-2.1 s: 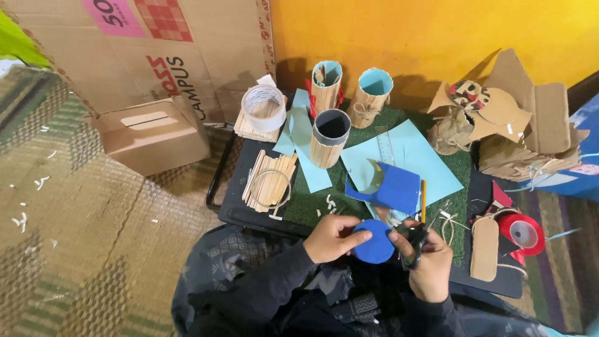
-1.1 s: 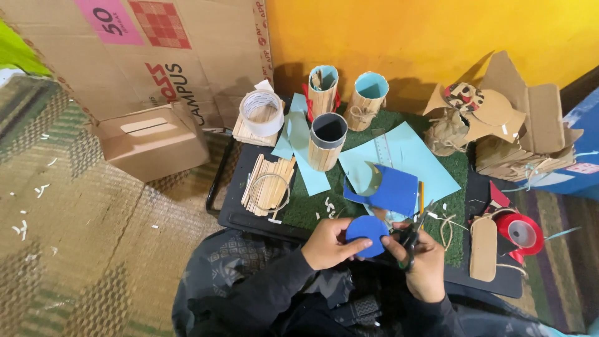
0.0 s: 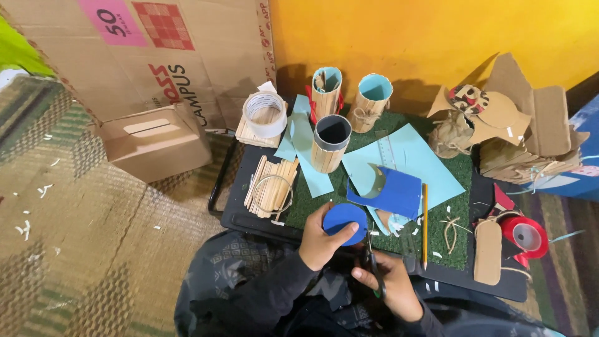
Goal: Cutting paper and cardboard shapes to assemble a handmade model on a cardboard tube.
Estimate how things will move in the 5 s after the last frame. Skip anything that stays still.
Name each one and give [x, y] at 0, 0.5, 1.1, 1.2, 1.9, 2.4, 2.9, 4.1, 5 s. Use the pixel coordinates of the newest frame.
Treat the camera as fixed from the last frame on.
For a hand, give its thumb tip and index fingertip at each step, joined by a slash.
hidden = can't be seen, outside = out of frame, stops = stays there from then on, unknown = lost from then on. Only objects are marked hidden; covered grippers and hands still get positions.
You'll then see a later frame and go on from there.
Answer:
blue cardboard disc: [345, 224] [347, 224] [349, 230] [346, 228] [347, 231] [347, 236] [348, 239] [345, 243] [352, 250]
green-handled scissors: [372, 260] [373, 262] [378, 264] [376, 263] [375, 267] [377, 270] [379, 271] [377, 269] [389, 261]
left hand: [354, 228]/[347, 217] [356, 229]/[347, 218] [359, 236]/[350, 216] [356, 233]/[350, 216] [359, 238]/[350, 221] [359, 242]/[351, 221] [358, 245]/[355, 228] [352, 251]/[350, 240] [357, 262]/[360, 247]
right hand: [353, 273]/[360, 275] [356, 275]/[353, 254] [361, 275]/[364, 275] [359, 276]/[359, 271] [357, 285]/[360, 267] [358, 286]/[367, 285] [360, 286]/[365, 283] [361, 287]/[365, 279] [378, 281]/[376, 270]

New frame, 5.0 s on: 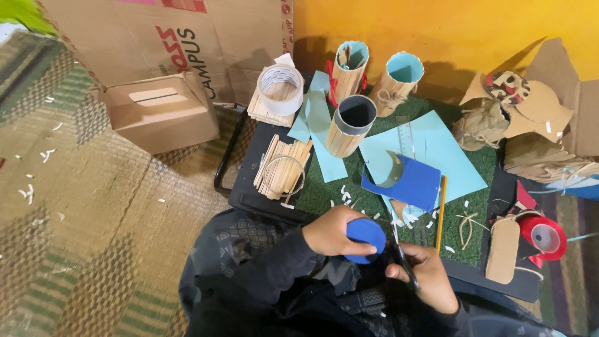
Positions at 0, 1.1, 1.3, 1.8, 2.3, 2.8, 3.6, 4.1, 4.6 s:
blue cardboard disc: [364, 240] [369, 217] [367, 218] [366, 220] [370, 221] [366, 204] [373, 211] stops
green-handled scissors: [400, 253] [397, 243] [395, 244] [394, 246] [402, 237] [419, 235] [414, 223] [411, 226] [431, 232]
left hand: [369, 253]/[372, 237] [378, 220]/[376, 216] [377, 221]/[376, 216] [373, 224]/[375, 217] [377, 225]/[380, 219] [374, 207]/[374, 185] [370, 196]/[383, 187] [389, 210]/[388, 208] [350, 188]/[366, 160]
right hand: [388, 272]/[385, 260] [382, 261]/[387, 260] [380, 260]/[380, 250] [377, 262]/[378, 247] [389, 249]/[392, 252] [397, 241]/[406, 224] [408, 229]/[431, 207] [410, 237]/[424, 208] [410, 231]/[435, 212]

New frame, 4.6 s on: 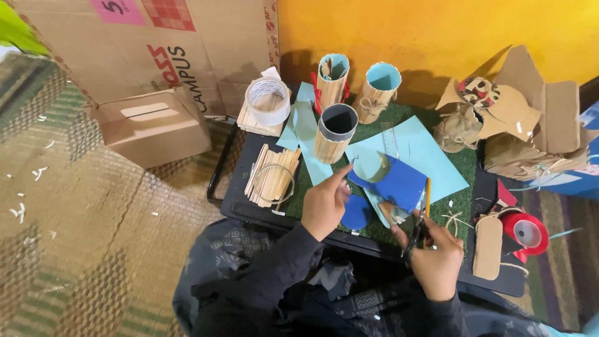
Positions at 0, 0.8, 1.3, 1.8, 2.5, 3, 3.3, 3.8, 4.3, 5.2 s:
blue cardboard disc: [356, 212] [366, 203] [381, 206] [392, 209] [367, 202] [376, 216] [364, 216] [356, 215] [357, 218] [359, 221]
green-handled scissors: [416, 232] [421, 233] [413, 230] [428, 226] [438, 224] [420, 234] [404, 231] [380, 247] [382, 251] [383, 254]
left hand: [337, 192]/[350, 165] [352, 197]/[349, 195] [367, 211]/[360, 205] [367, 236]/[371, 215] [369, 225]/[369, 215] [377, 240]/[379, 226] [372, 217]/[372, 213] [366, 217]/[365, 209] [368, 220]/[365, 212] [369, 226]/[368, 215]
right hand: [395, 232]/[418, 213] [397, 233]/[411, 220] [386, 234]/[398, 215] [405, 229]/[412, 219] [413, 225]/[419, 213] [393, 234]/[405, 214] [379, 237]/[383, 218] [363, 260]/[367, 262] [363, 263]/[375, 267] [364, 264]/[366, 252]

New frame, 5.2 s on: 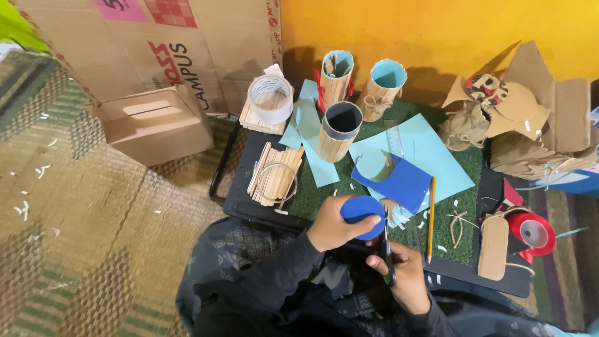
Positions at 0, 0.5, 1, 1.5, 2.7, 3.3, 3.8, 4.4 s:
blue cardboard disc: [362, 217] [361, 220] [360, 223] [361, 224] [356, 190] [343, 182] [327, 169] [315, 157]
green-handled scissors: [387, 251] [387, 251] [388, 252] [388, 251] [462, 216] [425, 205] [424, 199] [424, 199]
stick-covered tube with grey rim: [339, 132] [339, 132] [339, 132] [339, 132] [339, 132] [339, 132] [339, 132] [366, 140]
left hand: [373, 222]/[372, 212] [372, 225]/[370, 218] [370, 229]/[366, 222] [368, 232]/[366, 225] [338, 175]/[355, 186] [344, 198]/[341, 168] [311, 168]/[318, 159] [297, 158]/[307, 145]
right hand: [367, 261]/[369, 248] [367, 265]/[368, 249] [371, 268]/[376, 264] [370, 269]/[370, 255] [432, 224]/[464, 217] [414, 235]/[451, 197] [356, 156]/[398, 116] [362, 152]/[413, 121]

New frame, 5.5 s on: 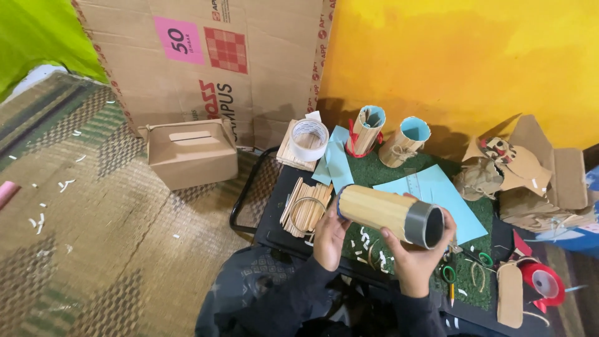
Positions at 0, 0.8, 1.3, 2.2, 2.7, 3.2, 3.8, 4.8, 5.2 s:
blue cardboard disc: [339, 203] [361, 203] [356, 216] [364, 212] hidden hidden hidden hidden hidden
stick-covered tube with grey rim: [389, 216] [378, 260] [411, 251] [408, 253] [411, 239] [406, 233] [416, 231] [403, 218] [427, 229]
left hand: [333, 214]/[346, 191] [336, 220]/[353, 209] [348, 213]/[362, 213] [354, 219]/[371, 205] [357, 220]/[373, 215] [362, 225]/[374, 224] [365, 225]/[380, 228] [369, 226]/[385, 222] [367, 221]/[385, 223]
right hand: [381, 233]/[435, 207] [353, 281]/[412, 288] [402, 270]/[466, 257] [387, 270]/[455, 264] [399, 249]/[458, 237] [395, 240]/[445, 222] [404, 238]/[471, 217] [449, 239]/[498, 198] [448, 236]/[463, 211]

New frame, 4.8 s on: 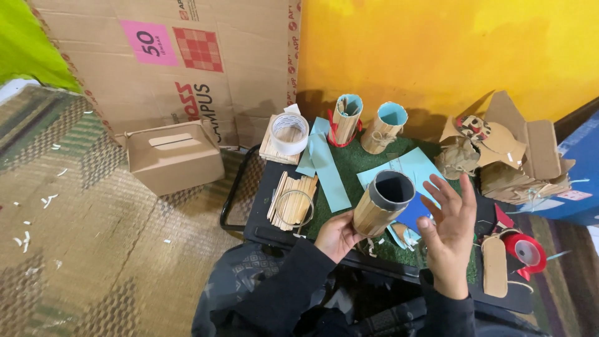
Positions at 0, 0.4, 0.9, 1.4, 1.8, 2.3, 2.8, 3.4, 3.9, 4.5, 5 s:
blue cardboard disc: hidden hidden hidden hidden hidden hidden hidden [345, 216] [330, 239] [341, 235] [346, 250]
stick-covered tube with grey rim: [382, 204] [402, 213] [400, 225] [387, 236] [366, 227] [360, 195] [361, 193] [379, 214] [369, 228] [390, 227] [383, 221]
left hand: [350, 215]/[365, 210] [347, 210]/[366, 210] [346, 210]/[368, 203] [346, 210]/[363, 198] [324, 202]/[328, 187] [353, 195]/[348, 178] [377, 216]/[355, 172] [375, 234]/[357, 197] [357, 250]/[342, 218] [339, 221]/[333, 218] [346, 235]/[342, 232]
right hand: [419, 220]/[462, 175] [418, 217]/[431, 191] [414, 239]/[427, 218] [387, 257]/[412, 233] [392, 253]/[406, 228] [387, 225]/[394, 207] [369, 232]/[384, 191] [358, 243]/[375, 221] [352, 257]/[382, 224] [375, 258]/[419, 233] [364, 250]/[403, 220]

